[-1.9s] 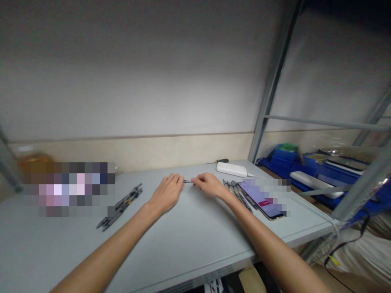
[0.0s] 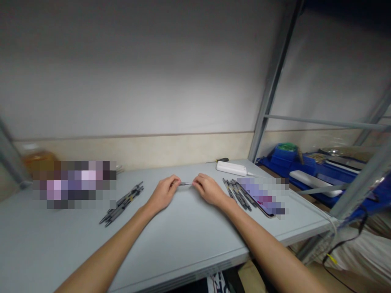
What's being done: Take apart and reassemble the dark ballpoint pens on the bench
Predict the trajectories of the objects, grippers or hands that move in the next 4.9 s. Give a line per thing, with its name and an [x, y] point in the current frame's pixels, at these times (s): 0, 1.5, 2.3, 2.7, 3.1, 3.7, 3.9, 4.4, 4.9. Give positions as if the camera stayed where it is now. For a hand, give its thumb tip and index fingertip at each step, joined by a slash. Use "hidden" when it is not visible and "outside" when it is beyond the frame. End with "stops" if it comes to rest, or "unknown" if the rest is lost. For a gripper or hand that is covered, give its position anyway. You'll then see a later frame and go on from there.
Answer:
dark ballpoint pen: [188, 184] [187, 181] [187, 181] [187, 179] [187, 177] [189, 174] [188, 173] [189, 173] [186, 177]
left hand: [180, 182]/[181, 185] [177, 178]/[177, 184] [176, 178]/[177, 183] [177, 178]/[176, 183] [174, 175]/[171, 186] [171, 172]/[169, 181] [170, 172]/[170, 180] [170, 173]/[170, 180] [176, 175]/[173, 183]
right hand: [194, 183]/[193, 185] [195, 178]/[196, 187] [195, 179]/[195, 184] [196, 176]/[196, 182] [197, 178]/[195, 175] [204, 167]/[203, 170] [204, 166]/[203, 170] [204, 167]/[202, 171] [198, 174]/[195, 174]

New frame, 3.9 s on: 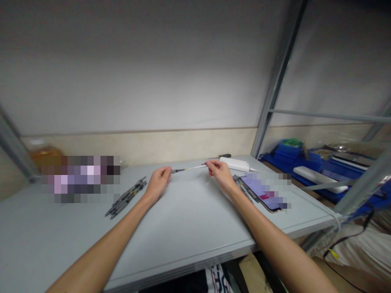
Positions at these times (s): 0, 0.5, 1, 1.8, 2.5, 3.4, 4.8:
left hand: [173, 168]/[172, 175] [173, 168]/[173, 175] [178, 170]/[176, 178] [181, 175]/[180, 175] [181, 174]/[182, 173] [181, 177]/[182, 173] [177, 171]/[178, 169]
right hand: [206, 161]/[205, 165] [206, 162]/[204, 166] [200, 169]/[197, 169] [198, 170]/[199, 182] [199, 169]/[200, 178] [199, 167]/[206, 182] [202, 165]/[201, 175]

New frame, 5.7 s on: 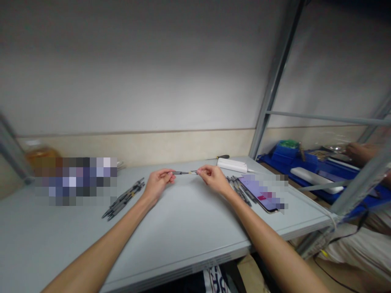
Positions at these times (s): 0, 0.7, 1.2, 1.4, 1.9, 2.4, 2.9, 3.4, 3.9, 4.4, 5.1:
dark ballpoint pen: [189, 173] [188, 174] [187, 182] [185, 187] [185, 186] [186, 185] [190, 178] [216, 180] stops
left hand: [176, 173]/[175, 172] [176, 174]/[176, 173] [182, 187]/[180, 191] [173, 188]/[175, 191] [172, 188]/[175, 189] [175, 193]/[177, 198] [186, 192]/[187, 192] [193, 192]/[190, 192] [186, 184]/[180, 195] [186, 187]/[184, 192] [186, 189]/[184, 194]
right hand: [197, 171]/[196, 173] [197, 172]/[198, 179] [192, 178]/[194, 184] [191, 181]/[196, 191] [190, 179]/[191, 186] [190, 186]/[189, 187] [195, 174]/[194, 175] [218, 158]/[219, 169] [221, 160]/[224, 169] [224, 158]/[225, 168] [221, 158]/[222, 167]

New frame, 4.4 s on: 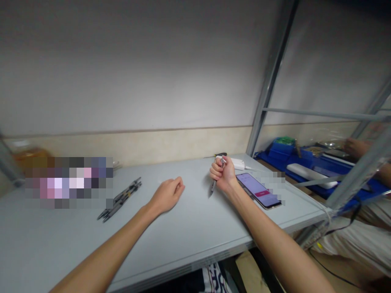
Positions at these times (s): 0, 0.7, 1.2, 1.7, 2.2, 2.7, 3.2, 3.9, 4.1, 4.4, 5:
dark ballpoint pen: [216, 178] [215, 179] [207, 187] [212, 187] [212, 188] hidden hidden hidden hidden hidden hidden
left hand: [183, 186]/[182, 191] [184, 188]/[182, 193] [184, 190]/[183, 192] [184, 190]/[183, 192] [184, 191]/[184, 191] [185, 192]/[184, 194] [185, 192]/[183, 196] [165, 184]/[167, 179] [153, 184]/[155, 179] [147, 185]/[149, 176] [141, 183]/[145, 178]
right hand: [221, 156]/[223, 165] [218, 156]/[219, 165] [201, 174]/[198, 166] [200, 174]/[202, 168] [201, 179]/[196, 171] [214, 176]/[211, 171] [219, 177]/[212, 172] [214, 177]/[209, 171] [209, 179]/[205, 174] [207, 180]/[204, 176] [206, 180]/[204, 177]

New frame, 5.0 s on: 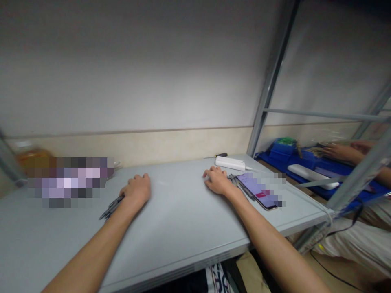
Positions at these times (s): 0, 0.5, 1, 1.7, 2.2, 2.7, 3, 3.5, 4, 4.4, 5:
dark ballpoint pen: hidden [138, 189] [138, 188] [166, 189] [168, 191] [180, 174] [183, 178] [189, 187] [187, 187] [183, 185] [188, 182]
bunch of dark ballpoint pens: [120, 201] [121, 201] [121, 203] [133, 198] stops
left hand: [142, 183]/[146, 178] [145, 181]/[149, 182] [146, 181]/[148, 181] [186, 185]/[190, 184] [190, 188]/[185, 188] [175, 177]/[176, 175] [180, 179]/[180, 183] [184, 189]/[185, 190] [180, 189]/[181, 193] [180, 189]/[181, 191] [186, 183]/[186, 187]
right hand: [207, 181]/[204, 177] [206, 181]/[204, 178] [206, 181]/[204, 180] [187, 187]/[189, 188] [184, 186]/[187, 192] [199, 168]/[197, 177] [186, 187]/[185, 178] [189, 189]/[192, 191] [192, 189]/[190, 190] [189, 186]/[188, 187] [192, 180]/[194, 181]

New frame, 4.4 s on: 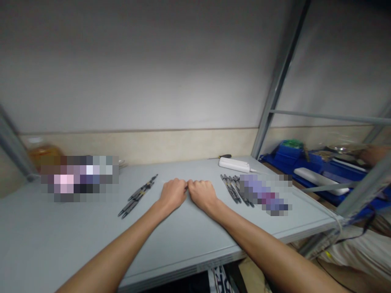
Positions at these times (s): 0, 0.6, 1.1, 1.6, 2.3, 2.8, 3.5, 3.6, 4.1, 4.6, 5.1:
dark ballpoint pen: [187, 185] [192, 182] [186, 181] [188, 179] [188, 176] [188, 175] [188, 171] [188, 171] [188, 171] [189, 173] [189, 178]
left hand: [183, 189]/[185, 191] [190, 183]/[189, 187] [182, 178]/[182, 187] [183, 178]/[184, 182] [178, 175]/[180, 179] [176, 174]/[177, 181] [172, 171]/[172, 179] [171, 171]/[171, 179] [171, 170]/[171, 179] [174, 173]/[175, 181] [178, 176]/[179, 184]
right hand: [193, 186]/[192, 187] [195, 180]/[197, 182] [192, 181]/[188, 181] [195, 180]/[193, 178] [195, 177]/[197, 178] [195, 176]/[195, 179] [203, 172]/[202, 170] [204, 171]/[203, 169] [203, 172]/[202, 170] [200, 176]/[199, 173] [196, 179]/[195, 177]

